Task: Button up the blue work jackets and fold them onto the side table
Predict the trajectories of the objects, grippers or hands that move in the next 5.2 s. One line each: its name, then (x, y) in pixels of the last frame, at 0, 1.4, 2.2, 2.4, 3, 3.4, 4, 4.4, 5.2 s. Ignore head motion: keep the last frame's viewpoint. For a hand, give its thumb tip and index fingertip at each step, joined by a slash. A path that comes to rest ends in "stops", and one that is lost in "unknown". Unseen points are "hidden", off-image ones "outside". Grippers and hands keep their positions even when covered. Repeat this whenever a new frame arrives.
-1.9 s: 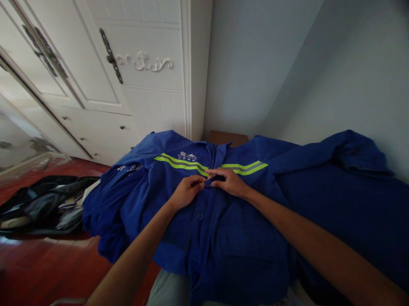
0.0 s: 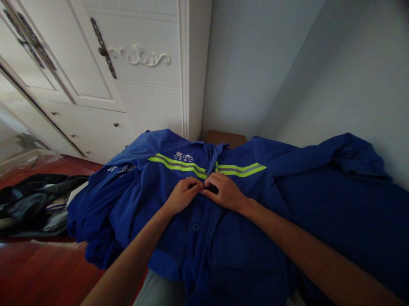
blue work jacket with reflective stripes: (207, 217) (208, 214) (209, 205) stops
left hand: (204, 185)/(204, 190) (193, 182)/(192, 187) (208, 161)/(207, 162) (208, 158)/(207, 160) (204, 159)/(205, 160) (207, 169)/(208, 170) (207, 165)/(207, 167) (207, 161)/(209, 164) (212, 171)/(208, 168)
right hand: (201, 192)/(207, 188) (214, 181)/(204, 175) (211, 171)/(209, 173) (208, 170)/(207, 170) (207, 169)/(206, 167) (210, 169)/(208, 162) (214, 165)/(210, 167) stops

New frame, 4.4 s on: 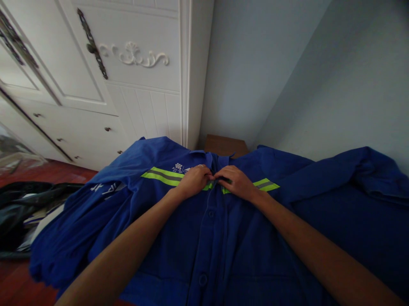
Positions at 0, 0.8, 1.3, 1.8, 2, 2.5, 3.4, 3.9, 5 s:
left hand: (211, 176)/(212, 179) (217, 189)/(212, 184) (210, 185)/(212, 186) (210, 183)/(211, 185) (209, 183)/(208, 186) (209, 182)/(208, 186) (209, 183)/(209, 187) (209, 180)/(208, 186) (208, 186)/(207, 190)
right hand: (217, 181)/(214, 179) (216, 180)/(212, 180) (216, 179)/(211, 179) (213, 178)/(210, 173) (212, 178)/(209, 172) (212, 186)/(208, 175) (211, 189)/(207, 176) (212, 187)/(206, 175) (212, 188)/(205, 173)

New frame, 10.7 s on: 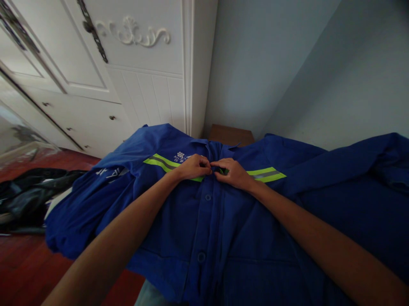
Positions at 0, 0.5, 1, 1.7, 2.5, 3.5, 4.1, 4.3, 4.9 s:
left hand: (210, 172)/(208, 174) (214, 168)/(206, 172) (215, 167)/(209, 171) (213, 170)/(209, 164) (213, 169)/(206, 161) (213, 167)/(210, 160) (216, 176)/(212, 163) (215, 177)/(212, 162) (214, 175)/(214, 160)
right hand: (214, 173)/(208, 166) (214, 173)/(207, 163) (216, 172)/(210, 160) (217, 172)/(212, 164) (218, 172)/(211, 166) (216, 167)/(212, 157) stops

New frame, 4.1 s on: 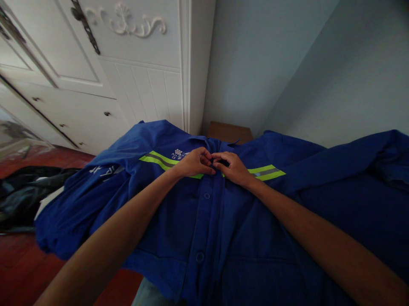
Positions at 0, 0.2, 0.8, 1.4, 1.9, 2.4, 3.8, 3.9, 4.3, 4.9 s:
left hand: (214, 174)/(211, 160) (214, 175)/(211, 160) (212, 173)/(212, 157) (210, 170)/(210, 159) (214, 172)/(209, 171) (213, 174)/(207, 167) (209, 164)/(205, 170) (209, 165)/(205, 170) (210, 163)/(205, 169) (207, 159)/(208, 153)

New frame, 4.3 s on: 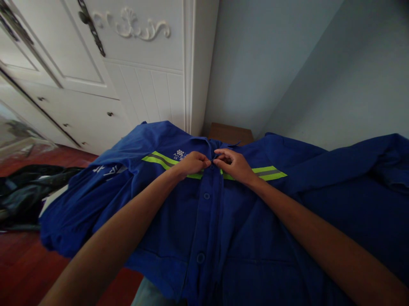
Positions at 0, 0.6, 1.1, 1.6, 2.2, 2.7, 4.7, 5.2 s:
blue work jacket with reflective stripes: (212, 212) (213, 213) (212, 213) (212, 213) (213, 213) (214, 215) (206, 215) (205, 217)
left hand: (211, 164)/(207, 169) (209, 160)/(210, 154) (210, 155)/(210, 159) (213, 170)/(210, 159) (220, 170)/(204, 173) (220, 284)/(205, 247) unknown
right hand: (214, 161)/(213, 153) (215, 171)/(212, 165) (218, 165)/(214, 149) (215, 168)/(214, 151) (216, 163)/(217, 152) (218, 161)/(220, 148) (232, 155)/(223, 146) (224, 153)/(221, 143)

